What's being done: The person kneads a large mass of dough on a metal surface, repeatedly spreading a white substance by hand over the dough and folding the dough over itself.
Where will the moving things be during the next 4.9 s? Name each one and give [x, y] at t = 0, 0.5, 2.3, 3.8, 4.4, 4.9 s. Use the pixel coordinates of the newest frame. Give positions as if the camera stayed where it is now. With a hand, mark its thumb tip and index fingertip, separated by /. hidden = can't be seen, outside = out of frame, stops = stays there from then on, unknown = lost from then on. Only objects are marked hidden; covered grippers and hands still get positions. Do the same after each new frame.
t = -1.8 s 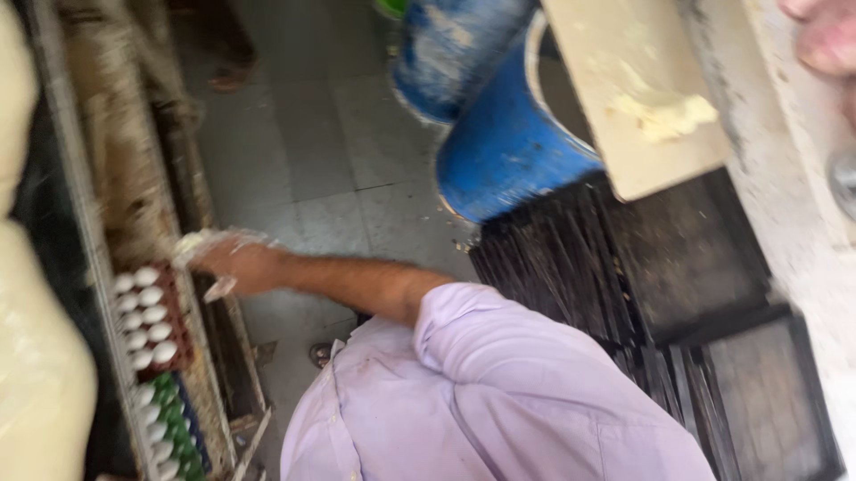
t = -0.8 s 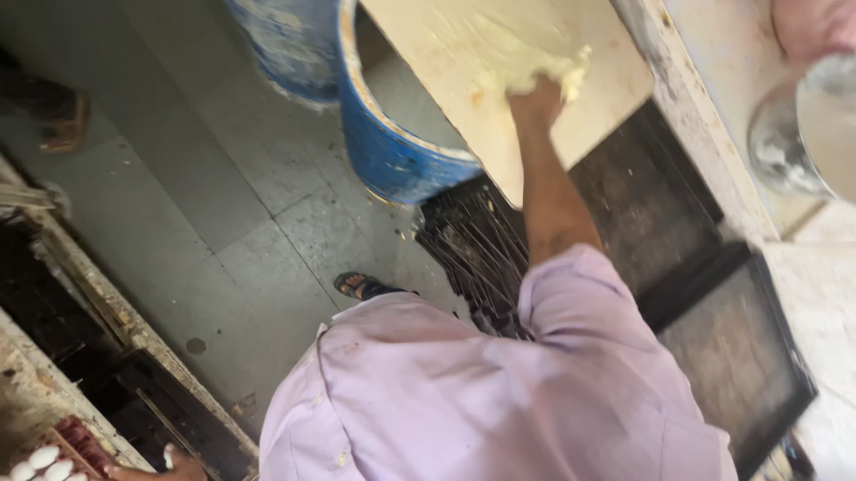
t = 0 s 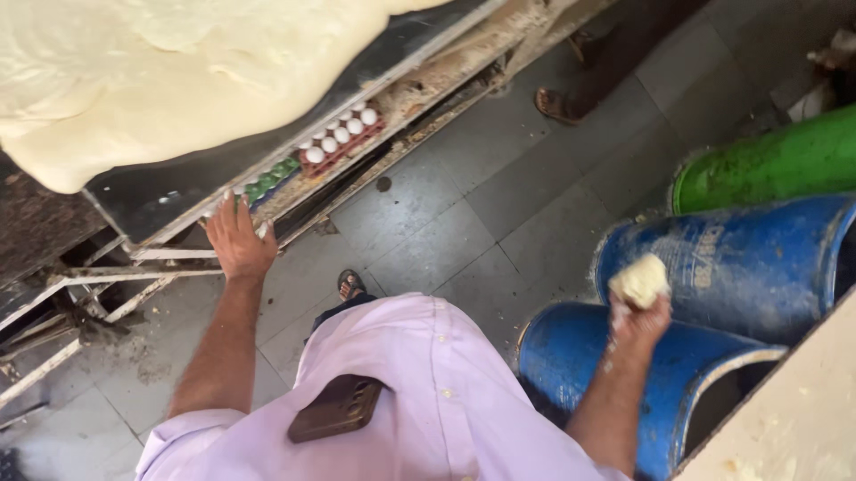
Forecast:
lump of pale butter: [641, 281] outside outside [157, 9] [83, 70] outside
left hand: [269, 224]/[242, 197] [201, 165]/[141, 140] [201, 163]/[136, 139] [209, 168]/[146, 149] [177, 162]/[132, 142] [139, 173]/[81, 173]
right hand: [667, 285]/[650, 262] outside outside [220, 58]/[214, 55] [181, 80]/[170, 69] [74, 100]/[52, 78]

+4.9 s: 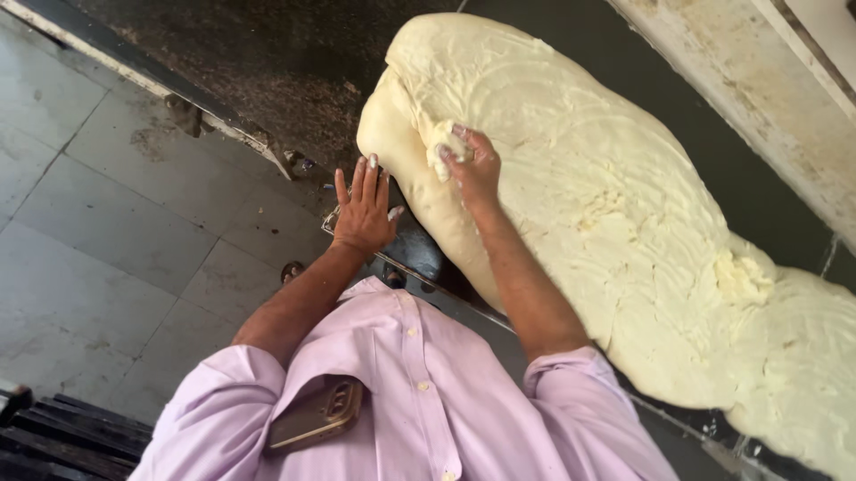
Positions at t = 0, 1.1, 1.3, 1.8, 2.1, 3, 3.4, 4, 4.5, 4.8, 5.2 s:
lump of pale butter: [448, 147] [466, 204] [456, 130] [436, 156] [486, 253] hidden hidden hidden hidden hidden hidden
left hand: [400, 211]/[382, 169] [368, 196]/[351, 170] [372, 195]/[354, 168] [371, 193]/[354, 165] [369, 197]/[354, 170] [376, 200]/[363, 174] [373, 194]/[360, 169] [375, 198]/[366, 174] [374, 192]/[362, 167] [379, 186]/[359, 161] [383, 194]/[355, 159]
right hand: [444, 146]/[456, 125] [465, 214]/[475, 206] [444, 137]/[454, 134] [436, 172]/[442, 147] [465, 236]/[467, 217] [568, 69]/[580, 67] [496, 12]/[493, 12] [388, 9]/[401, 23] [415, 35]/[438, 4] [378, 166]/[388, 163] [429, 216]/[440, 186]

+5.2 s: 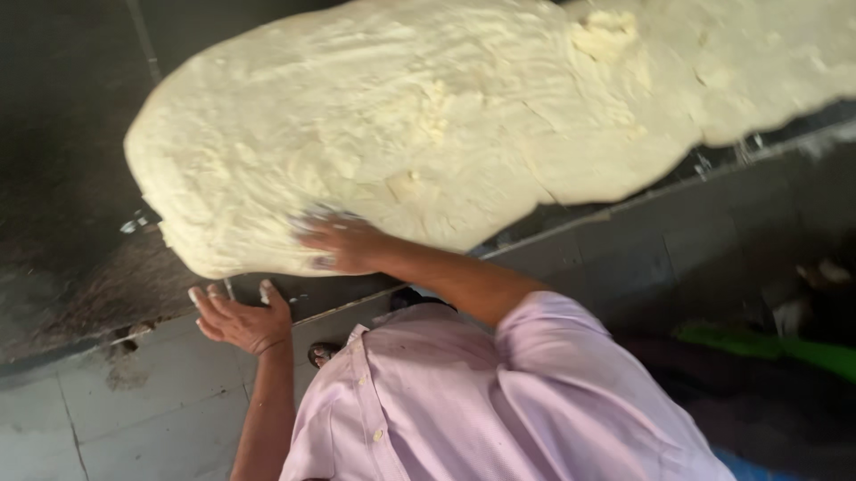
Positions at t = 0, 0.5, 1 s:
right hand: [315, 259]/[301, 229] [351, 137]/[349, 125] [460, 27]/[469, 20]

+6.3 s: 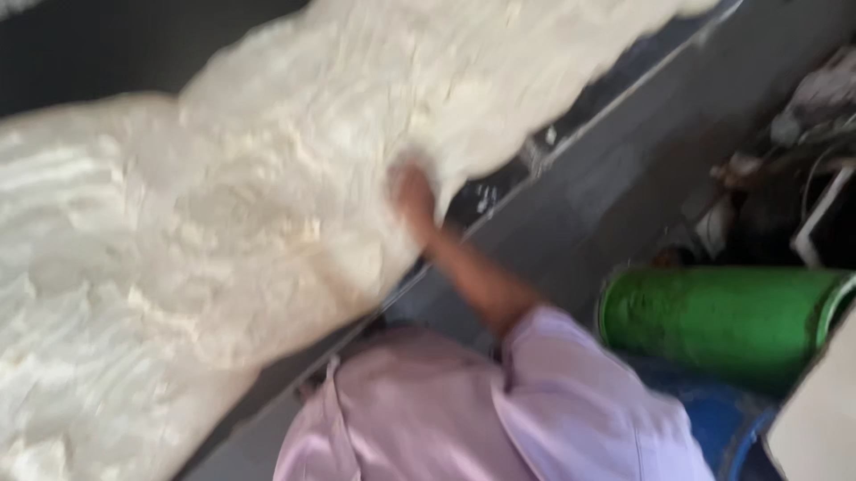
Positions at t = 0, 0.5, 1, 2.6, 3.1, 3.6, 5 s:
right hand: [391, 164]/[398, 148] [478, 76]/[485, 61] [473, 162]/[468, 156] [134, 348]/[150, 311] outside outside outside

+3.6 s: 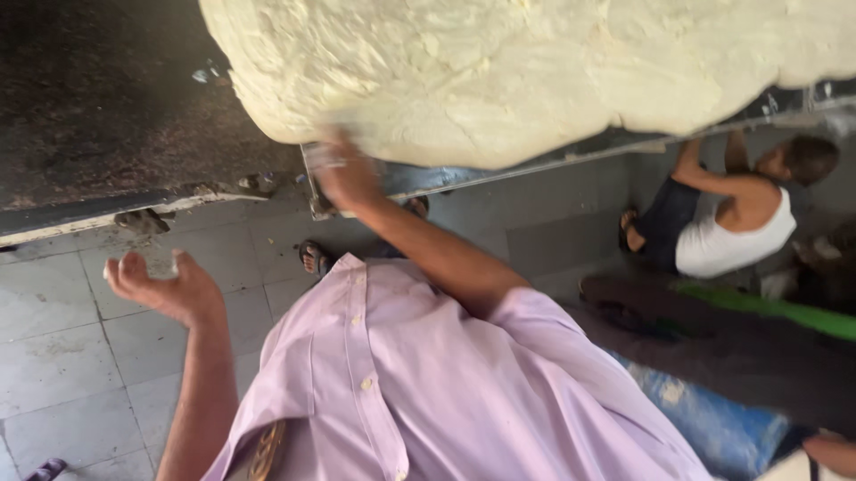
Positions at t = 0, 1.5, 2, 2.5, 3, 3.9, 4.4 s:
left hand: [178, 260]/[122, 260] [217, 402]/[186, 427] [230, 395]/[201, 422] unknown
right hand: [325, 164]/[330, 139] outside [229, 94]/[222, 39] [353, 1]/outside [423, 111]/[425, 62] [459, 83]/[470, 56] [447, 85]/[469, 48]

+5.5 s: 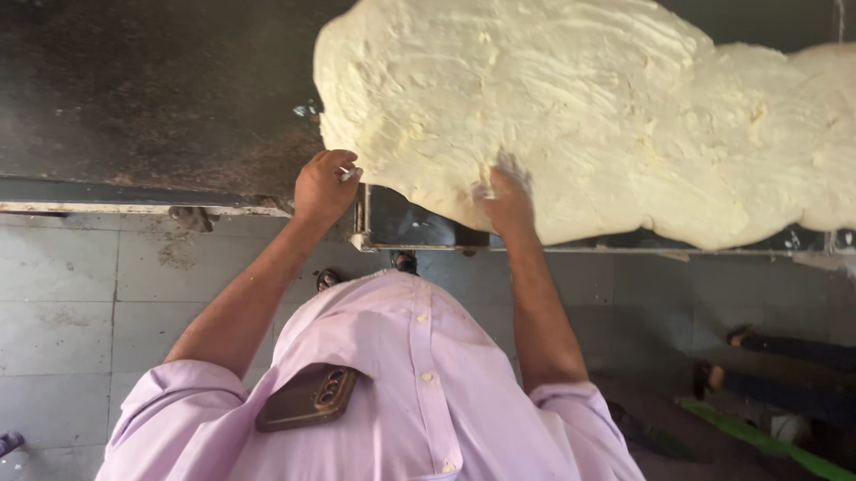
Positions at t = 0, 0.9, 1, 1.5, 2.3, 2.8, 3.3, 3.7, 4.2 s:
large sheet of dough: [602, 127] [618, 85] [612, 78] [647, 93] [715, 104] [688, 110] [713, 140] [712, 156] [731, 149]
left hand: [357, 170]/[353, 156] [389, 39]/outside [393, 42]/[363, 2] [385, 164]/[390, 133] [429, 146]/[409, 120] [538, 74]/[515, 25] [537, 244]/[557, 226] [582, 254]/[580, 232] [654, 119]/[647, 94]
right hand: [477, 185]/[496, 159] [429, 15]/outside [431, 14]/outside [496, 168]/[489, 133] [549, 144]/[557, 113] [538, 20]/outside [633, 224]/[619, 208] [601, 252]/[618, 230] [656, 69]/[675, 33]

